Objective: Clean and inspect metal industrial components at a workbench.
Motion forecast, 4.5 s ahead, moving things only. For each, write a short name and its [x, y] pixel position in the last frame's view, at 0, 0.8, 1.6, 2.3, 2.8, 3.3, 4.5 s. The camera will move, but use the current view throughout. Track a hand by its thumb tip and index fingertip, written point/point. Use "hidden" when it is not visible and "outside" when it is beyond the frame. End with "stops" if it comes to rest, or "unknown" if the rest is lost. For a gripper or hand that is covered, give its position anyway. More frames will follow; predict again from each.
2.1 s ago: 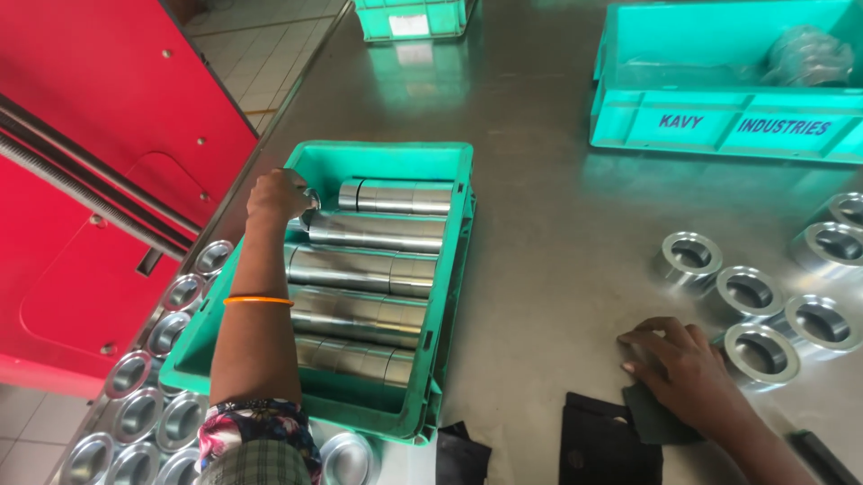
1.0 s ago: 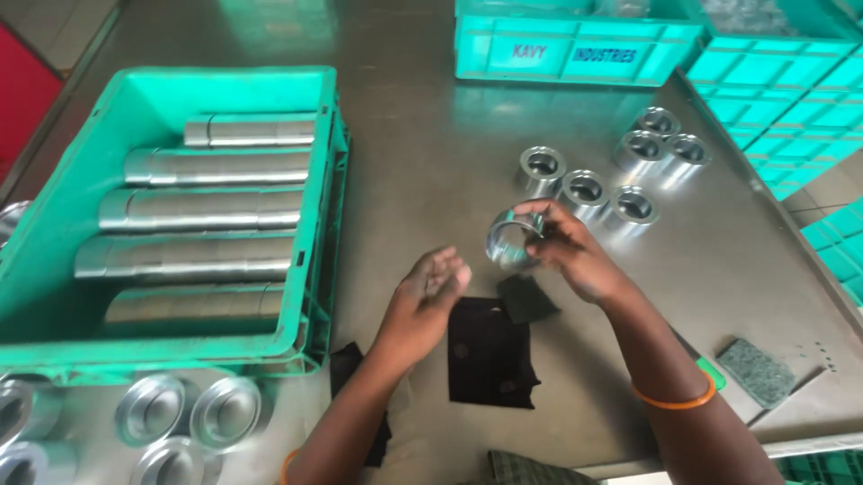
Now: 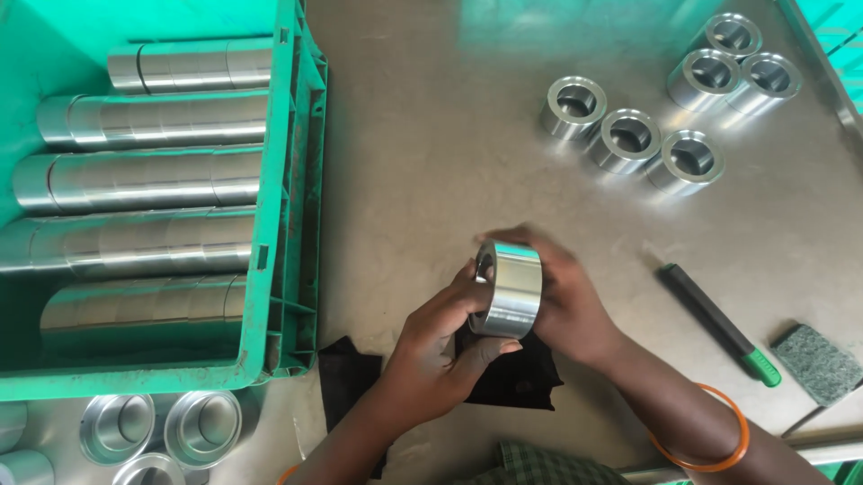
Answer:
shiny metal ring: [507, 290] [502, 293] [441, 294] [404, 259] [378, 242] stops
shiny metal ring: [626, 140] [626, 140] [626, 140] [616, 148] [495, 310] [504, 308] [483, 317]
left hand: [516, 344]/[505, 310] [519, 344]/[507, 311] [380, 247]/[453, 240] [438, 279]/[416, 234] [510, 341]/[505, 310] [522, 363]/[506, 312] [518, 376]/[494, 342]
right hand: [504, 287]/[485, 247] [493, 291]/[482, 248] [497, 347]/[475, 294] [580, 186]/[595, 133] [510, 277]/[478, 255] [502, 300]/[476, 259] [484, 317]/[471, 270]

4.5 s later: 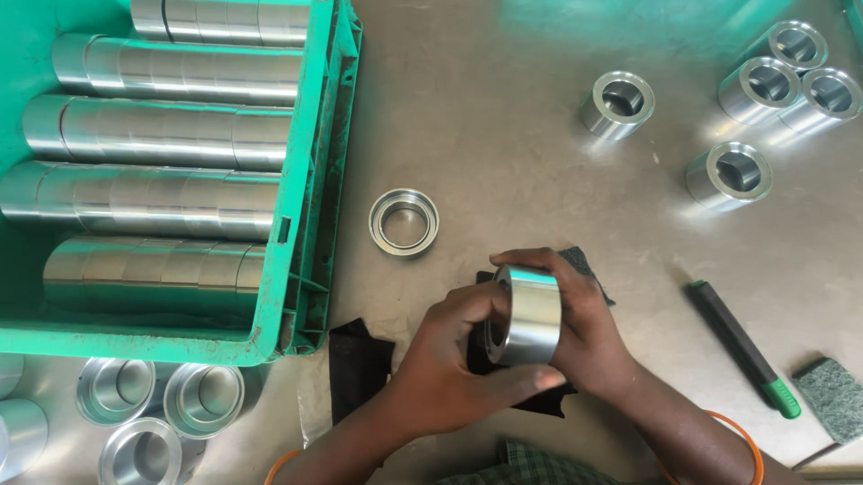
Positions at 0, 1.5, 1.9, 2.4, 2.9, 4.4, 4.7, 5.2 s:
shiny metal ring: [525, 315] [537, 301] [520, 303] [465, 276] [466, 307] [398, 166] stops
shiny metal ring: [729, 176] [729, 176] [729, 176] [729, 176] [729, 176] [538, 299] [531, 296] [443, 290]
left hand: [549, 380]/[523, 341] [545, 369]/[534, 325] [526, 344]/[527, 304] [392, 246]/[466, 234] [475, 297]/[448, 213] [544, 356]/[537, 318] [543, 355]/[541, 295] [486, 365]/[456, 311]
right hand: [508, 313]/[500, 262] [523, 312]/[505, 256] [536, 285]/[518, 244] [479, 339]/[467, 301] [511, 423]/[451, 359] [532, 281]/[524, 236] [530, 311]/[536, 345] [518, 325]/[497, 364]

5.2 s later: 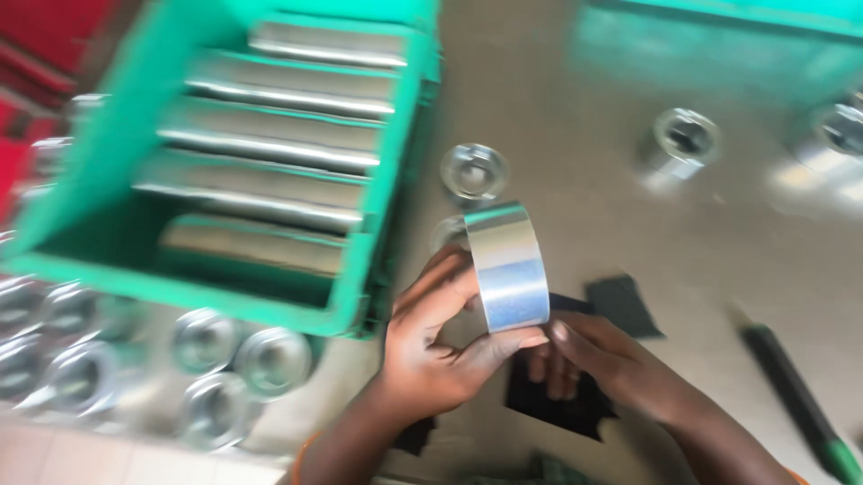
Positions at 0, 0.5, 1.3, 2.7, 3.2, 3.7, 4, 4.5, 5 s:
shiny metal ring: [507, 267] [323, 351] [270, 408] hidden hidden hidden hidden hidden hidden
shiny metal ring: [682, 141] [682, 141] [682, 141] [682, 141] [682, 141] [682, 141] [652, 150] [560, 299] [599, 311]
cluster of three metal rings: [839, 137] [839, 137] [839, 137] [839, 137] [827, 126] [758, 185] [749, 204] stops
left hand: [539, 334]/[519, 281] [408, 428]/[355, 370] outside/[305, 414] [187, 88]/[186, 89] unknown
right hand: [565, 326]/[539, 363] [516, 362]/[502, 346] [517, 359]/[506, 341] unknown

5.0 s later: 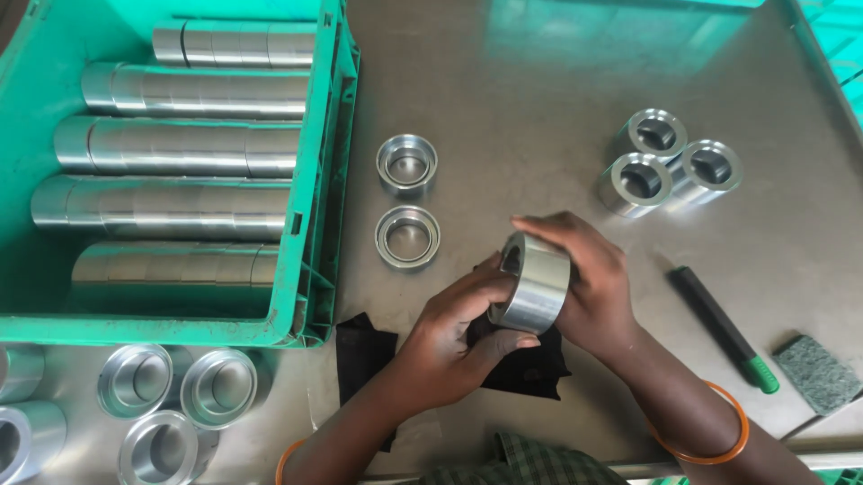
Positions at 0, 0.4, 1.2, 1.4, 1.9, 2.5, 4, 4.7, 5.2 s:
shiny metal ring: [531, 283] [519, 271] [526, 304] [523, 314] [531, 311] [539, 307] hidden [511, 263] [540, 271]
dark green scouring pad: [537, 280] [537, 280] [550, 291] [548, 289] [545, 283] [540, 275] hidden [577, 275] [577, 275]
left hand: [532, 343]/[526, 303] [533, 325]/[530, 285] [547, 334]/[532, 309] [544, 332]/[539, 311] [544, 330]/[534, 302] [556, 332]/[548, 312] [544, 332]/[546, 311] [522, 325]/[518, 291] [548, 339]/[538, 295]
right hand: [515, 274]/[514, 223] [524, 280]/[492, 237] [527, 242]/[504, 251] [484, 266]/[459, 263] [465, 275]/[443, 253] [492, 236]/[466, 235] [457, 292]/[447, 261] [528, 272]/[500, 256] [529, 276]/[518, 226]

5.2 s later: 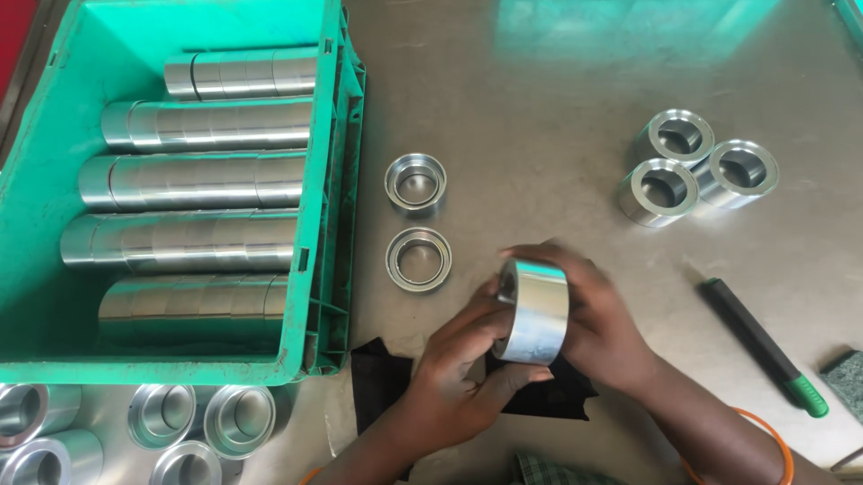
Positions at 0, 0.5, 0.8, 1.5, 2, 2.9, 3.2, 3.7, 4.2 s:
shiny metal ring: [533, 313] [498, 302] [419, 317] [402, 347] [402, 345] [343, 374] [324, 376] [294, 477] [355, 450]
black cloth: [550, 392] [550, 392] [550, 392] [550, 392] [550, 392] [550, 392] [550, 392] [509, 351] [443, 465]
left hand: [548, 378]/[535, 332] [523, 365]/[516, 308] [479, 382]/[438, 328] [447, 422]/[410, 377] [427, 425]/[394, 379] outside/[353, 410] [376, 478]/[338, 417] outside outside/[402, 462]
right hand: [531, 305]/[516, 256] [518, 324]/[491, 271] [497, 366]/[471, 326] [500, 368]/[489, 348] [534, 394]/[525, 374] [453, 300]/[475, 285] [358, 346]/[378, 324] [466, 340]/[452, 317] [306, 429]/[328, 383]

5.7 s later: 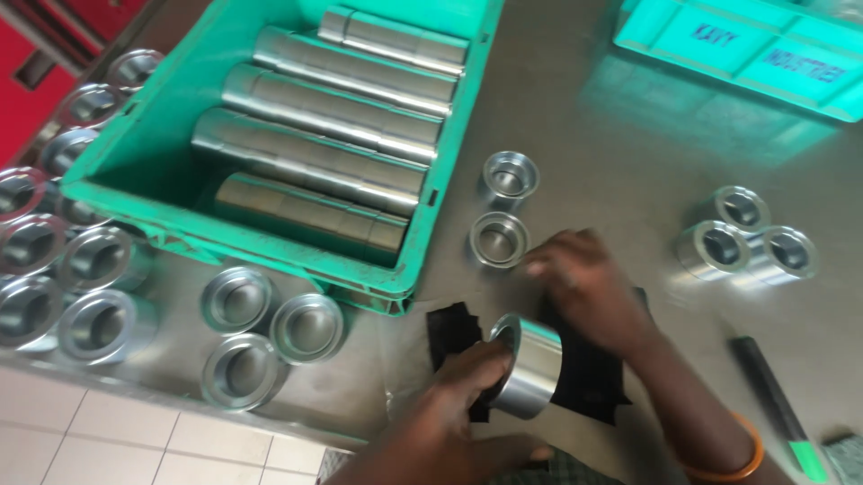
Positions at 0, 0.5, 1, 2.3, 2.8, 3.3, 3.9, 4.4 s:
shiny metal ring: [526, 366] [602, 338] hidden [605, 335] [587, 354] [595, 311] [564, 261] [564, 273]
black cloth: [589, 373] [589, 373] [589, 373] [589, 373] [589, 373] [589, 373] [671, 239] [593, 254]
dark green scouring pad: [636, 304] [637, 296] hidden [631, 298] [647, 292] [661, 286] [668, 273] [674, 259]
left hand: [545, 456]/[532, 358] [624, 376]/[600, 337] [636, 371]/[618, 339] [600, 365]/[607, 322] [587, 367]/[594, 332] [605, 338]/[599, 304] [523, 233]/[577, 246] [550, 308]/[558, 340]
right hand: [530, 280]/[527, 272] [640, 234]/[615, 247] [557, 309]/[531, 287] [608, 243]/[554, 246] [568, 276]/[537, 255] [633, 249]/[642, 214] [665, 272]/[655, 253] [558, 281]/[576, 227]

